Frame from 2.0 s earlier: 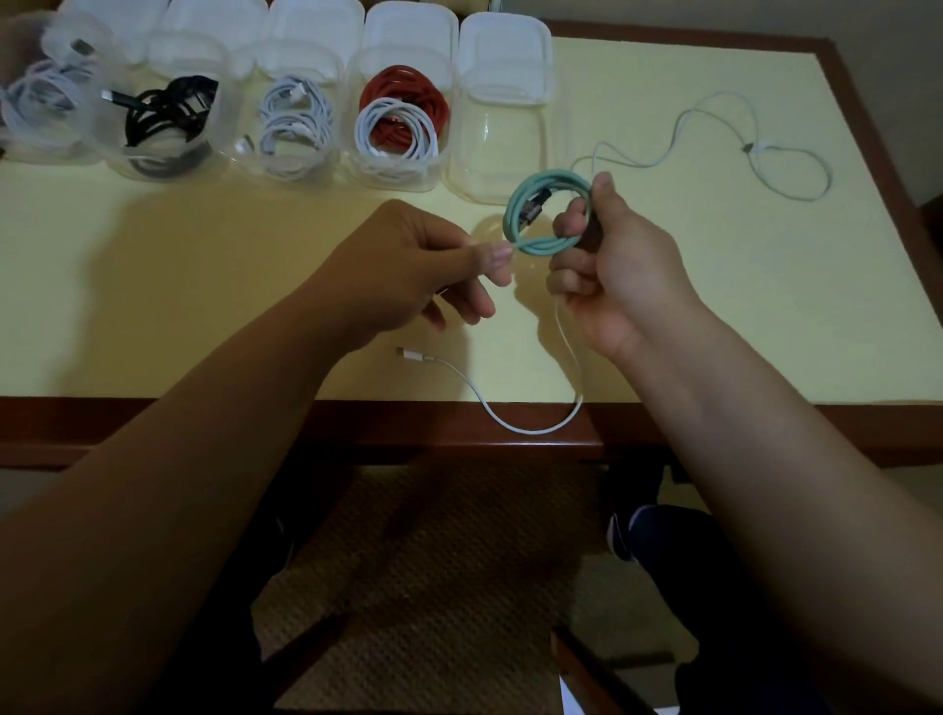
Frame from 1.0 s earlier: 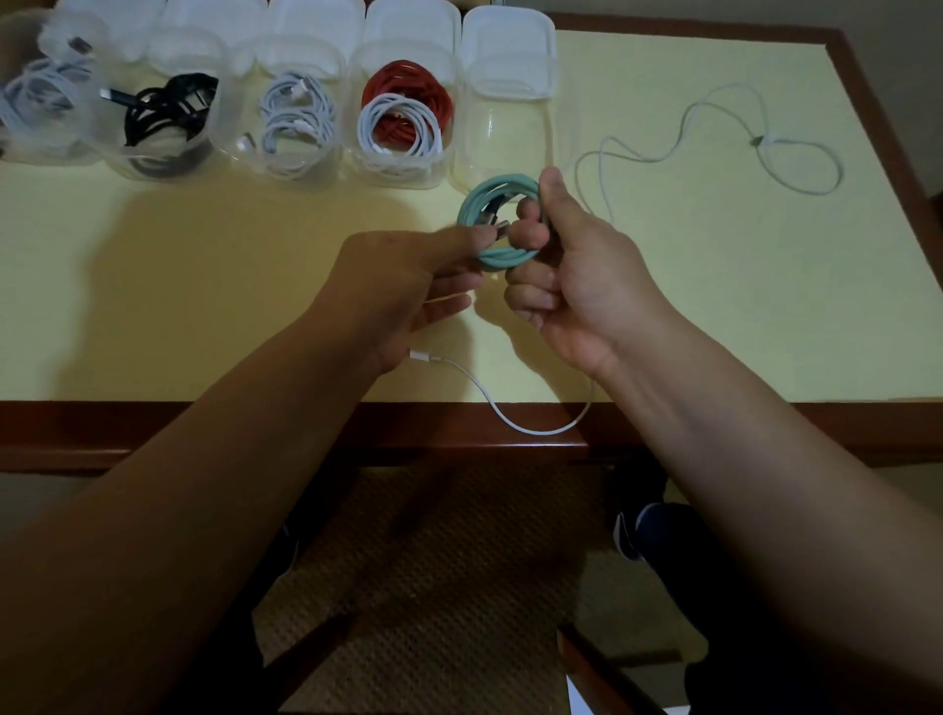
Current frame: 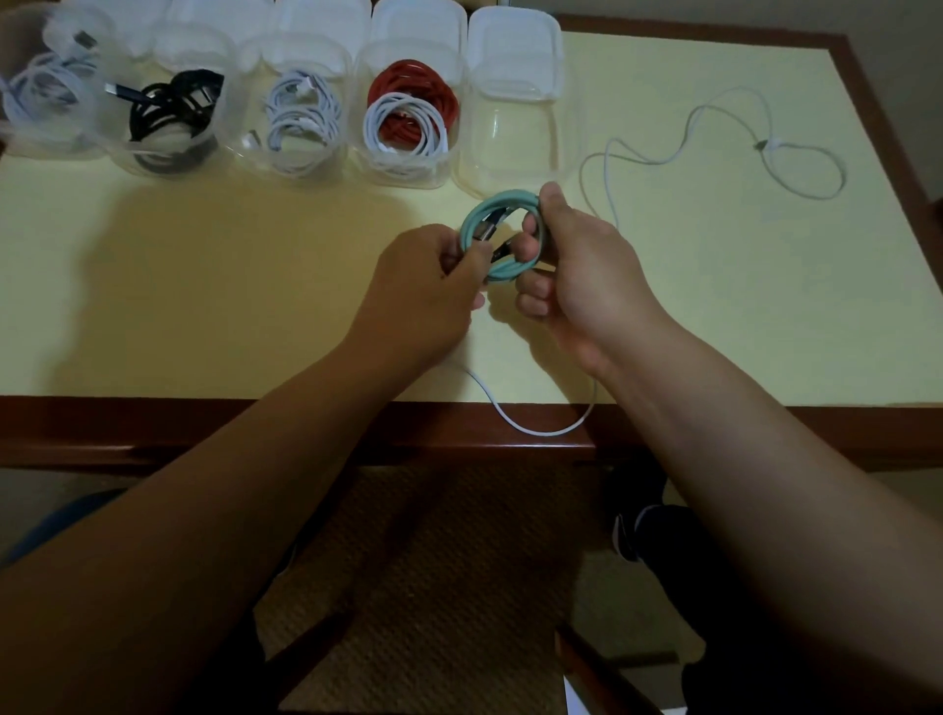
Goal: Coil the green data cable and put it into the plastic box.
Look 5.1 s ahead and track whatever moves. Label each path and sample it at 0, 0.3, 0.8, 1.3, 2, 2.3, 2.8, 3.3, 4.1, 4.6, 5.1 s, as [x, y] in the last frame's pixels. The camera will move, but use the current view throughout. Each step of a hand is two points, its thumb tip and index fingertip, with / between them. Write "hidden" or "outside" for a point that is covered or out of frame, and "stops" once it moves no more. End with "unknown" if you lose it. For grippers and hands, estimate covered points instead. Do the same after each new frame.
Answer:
green data cable: [501, 234] [502, 229] [514, 231] [485, 216] [492, 249] [498, 256] [495, 242] [511, 236] [490, 239] [541, 95] [516, 102]
left hand: [482, 240]/[480, 276] [473, 222]/[495, 257] [487, 214]/[520, 242] [490, 216]/[473, 232] [482, 230]/[480, 233] [485, 232]/[480, 254] [474, 223]/[480, 239] [493, 219]/[509, 249] [491, 222]/[487, 247] [474, 260]/[456, 215] [463, 258]/[452, 219]
right hand: [545, 191]/[528, 232] [547, 183]/[522, 225] [539, 178]/[520, 223] [515, 178]/[490, 226] [489, 201]/[482, 238] [485, 199]/[485, 245] [489, 214]/[485, 237] [512, 223]/[509, 240] [496, 230]/[494, 250] [581, 82]/[567, 94] [528, 67]/[552, 64]

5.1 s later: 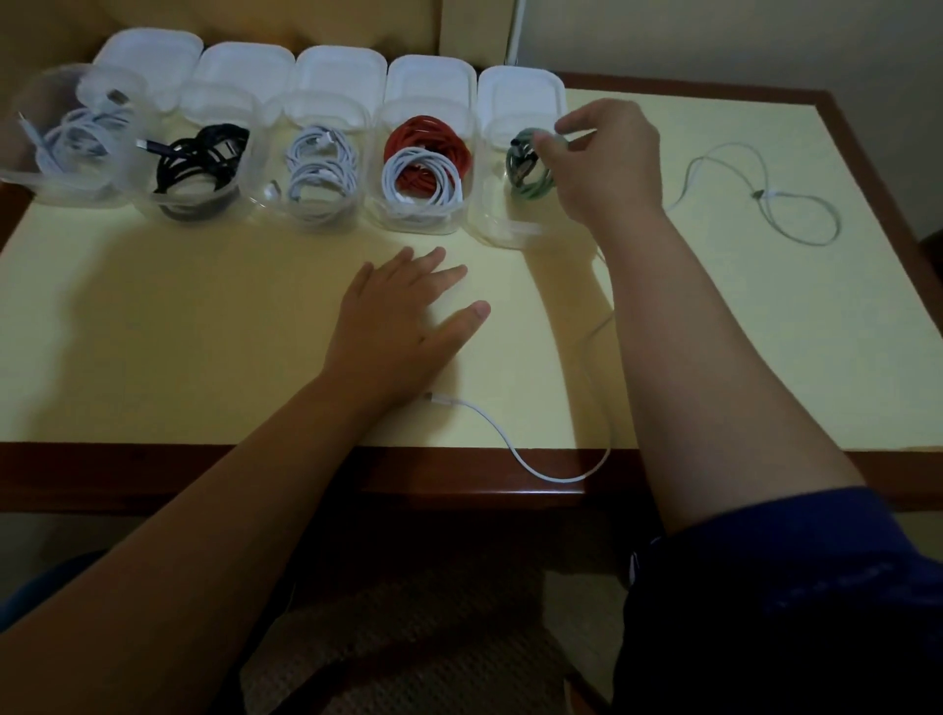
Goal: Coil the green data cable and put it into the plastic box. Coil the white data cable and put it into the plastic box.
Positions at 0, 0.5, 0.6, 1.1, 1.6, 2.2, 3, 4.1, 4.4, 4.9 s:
green data cable: [532, 162] [534, 183] stops
white data cable: [603, 261] [603, 261] [603, 261] [518, 288] [509, 266] [472, 305] [542, 327] [528, 376] [486, 352] [544, 342]
left hand: [480, 306]/[466, 265] [497, 333]/[485, 310] [501, 412]/[493, 368] [424, 283]/[428, 297] [481, 328]/[445, 359] [456, 218]/[538, 209] [550, 270]/[565, 368] [522, 272]/[557, 278] [487, 294]/[522, 322] [531, 262]/[528, 310]
right hand: [540, 126]/[561, 123] [564, 139]/[553, 147] [567, 174]/[558, 184] [508, 351]/[531, 319] [532, 249]/[530, 233] [507, 341]/[541, 392] [575, 263]/[557, 267] [520, 341]/[536, 399] [540, 346]/[563, 400] [542, 306]/[528, 363]

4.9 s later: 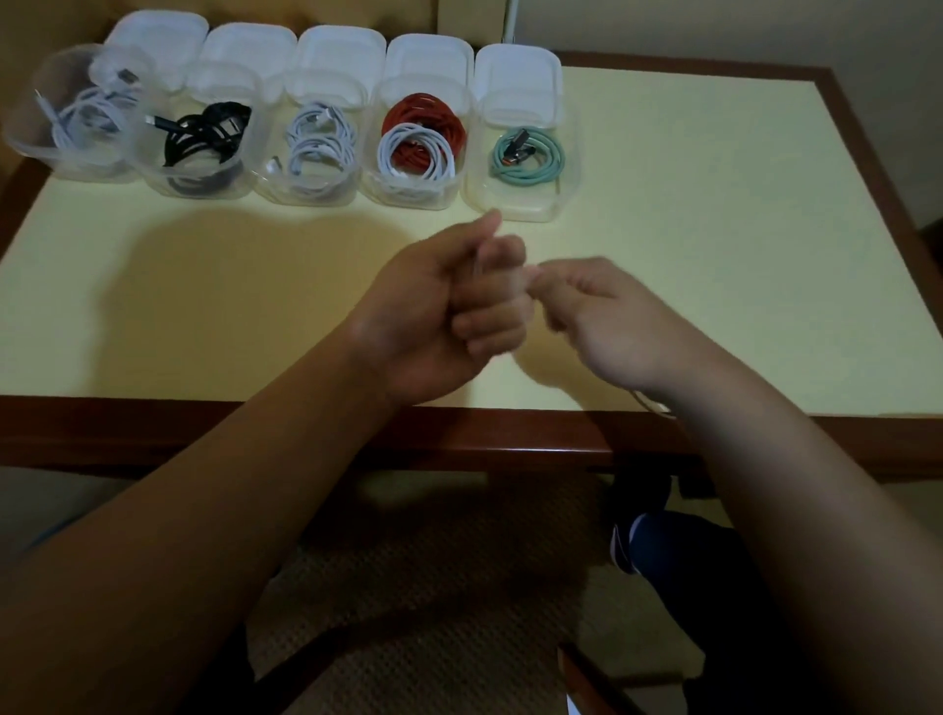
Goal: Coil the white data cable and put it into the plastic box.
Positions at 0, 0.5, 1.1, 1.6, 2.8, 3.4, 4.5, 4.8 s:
white data cable: [508, 288] [493, 309] [518, 255] [442, 275] [488, 308] [467, 297] [432, 251] [435, 252]
left hand: [508, 223]/[500, 264] [504, 287]/[505, 337] [486, 219]/[442, 259] [416, 205]/[474, 213] [493, 224]/[427, 319] [445, 168]/[433, 298] [399, 193]/[364, 232] [399, 197]/[365, 235]
right hand: [524, 270]/[508, 323] [500, 307]/[504, 357] [522, 317]/[539, 350] [454, 336]/[496, 392] [474, 287]/[476, 307] [467, 275]/[470, 308] [525, 309]/[540, 329] [507, 296]/[499, 316]

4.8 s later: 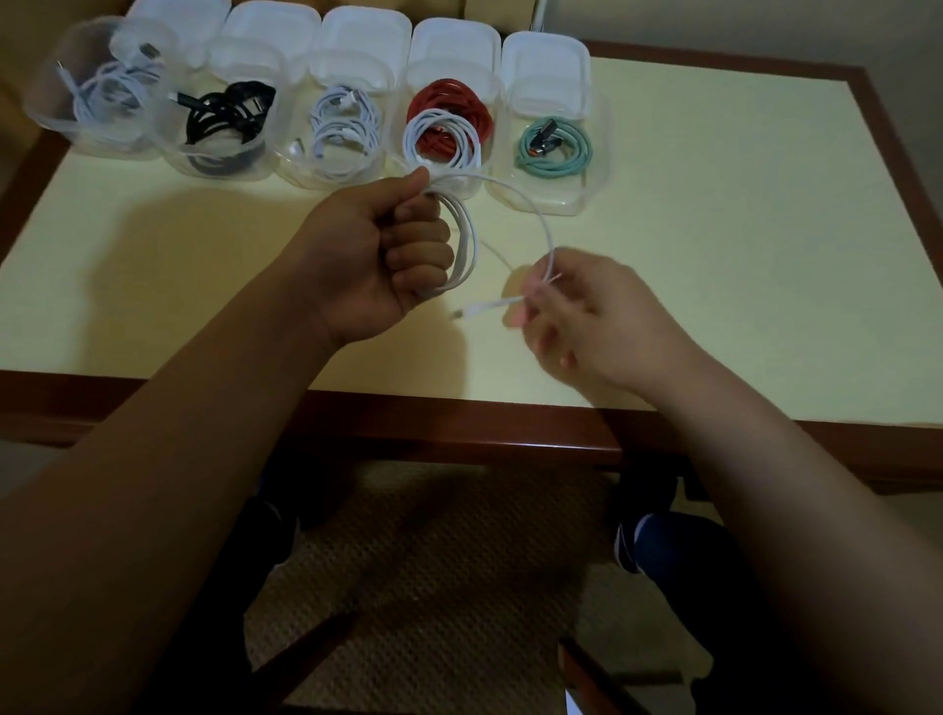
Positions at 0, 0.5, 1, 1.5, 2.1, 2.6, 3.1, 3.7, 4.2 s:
white data cable: [464, 242] [478, 238] [503, 262] [426, 224] [487, 298] [513, 290] [559, 250] [532, 294] [522, 300]
left hand: [432, 184]/[397, 222] [453, 185]/[410, 226] [479, 207]/[448, 261] [373, 157]/[360, 205] [494, 234]/[458, 282] [486, 222]/[516, 289] [471, 249]/[477, 258] [503, 282]/[536, 291] [506, 275]/[502, 255]
right hand: [533, 290]/[525, 310] [527, 269]/[501, 273] [466, 317]/[479, 299] [563, 360]/[540, 323] [515, 245]/[498, 290] [538, 246]/[553, 282] [596, 215]/[601, 253] [556, 249]/[561, 283] [537, 256]/[540, 296]

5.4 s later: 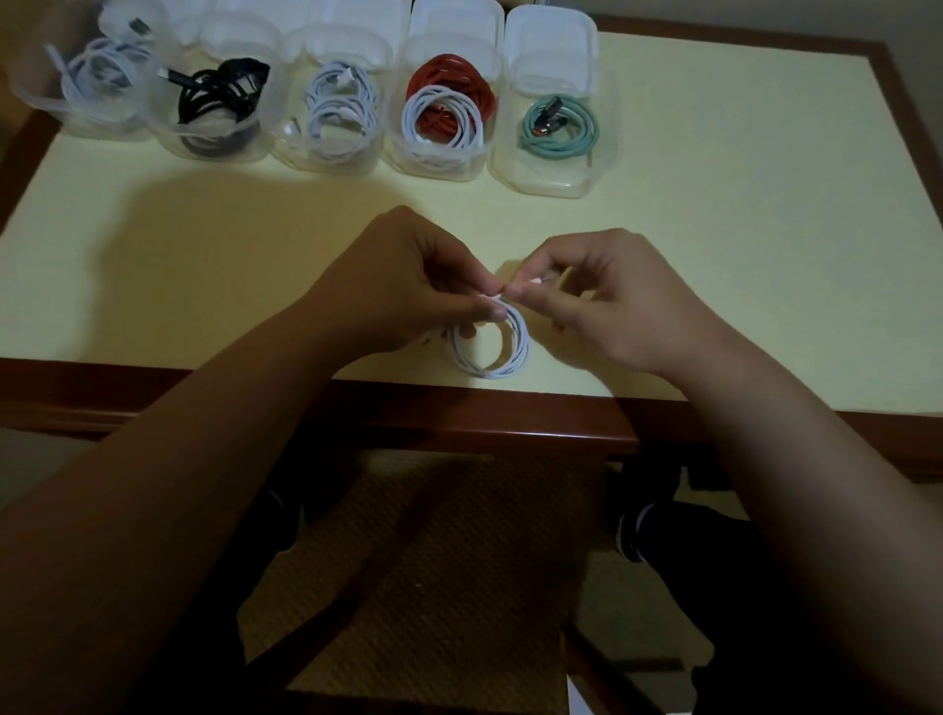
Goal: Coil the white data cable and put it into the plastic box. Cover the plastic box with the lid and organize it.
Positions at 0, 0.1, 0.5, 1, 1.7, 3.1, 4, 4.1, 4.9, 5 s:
white data cable: [489, 335] [494, 330] [504, 290] [510, 274] [506, 303] [556, 128] [563, 110] stops
white plastic lid: [550, 52] [550, 52] [550, 52] [550, 52] [550, 52] [550, 52] [550, 52] [548, 45] [573, 62] [575, 73]
left hand: [502, 314]/[496, 297] [498, 312]/[494, 290] [489, 267]/[494, 252] [492, 247]/[491, 240] [487, 291]/[504, 269] [511, 286]/[491, 217] [538, 173]/[541, 164] [540, 174]/[544, 163] [518, 96]/[509, 94] [518, 91]/[508, 92]
right hand: [511, 289]/[512, 298] [523, 266]/[519, 269] [536, 262]/[539, 271] [536, 269]/[529, 283] [516, 301]/[514, 291] [568, 112]/[585, 95] [563, 51]/[597, 68] [594, 58]/[608, 76] [634, 65]/[630, 73] [631, 76]/[629, 87]

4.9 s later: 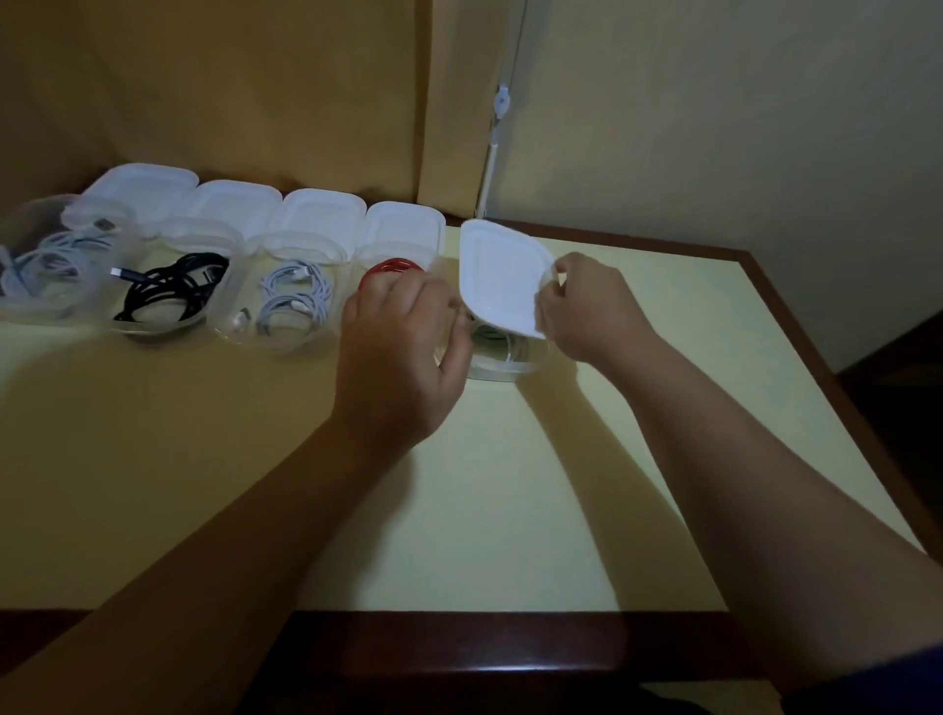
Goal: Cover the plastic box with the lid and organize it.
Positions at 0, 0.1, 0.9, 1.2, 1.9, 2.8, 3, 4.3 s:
white plastic lid: [505, 279] [507, 287] [494, 309] [493, 311] [487, 313] [480, 303] stops
white plastic lid: [402, 236] [402, 236] [402, 236] [402, 236] [402, 236] [407, 231] [437, 204] [395, 287]
left hand: [456, 315]/[449, 309] [456, 311]/[448, 307] [463, 334]/[464, 330] [463, 335]/[467, 325] [415, 333]/[407, 308] [396, 357]/[379, 345] [401, 355]/[385, 346] [369, 313]/[364, 301]
right hand: [557, 281]/[555, 283] [556, 288]/[555, 292] [507, 275]/[517, 264] [490, 278]/[504, 252] [468, 279]/[466, 243] [450, 241]/[461, 227] [475, 197]/[487, 172] [386, 268]/[421, 242]

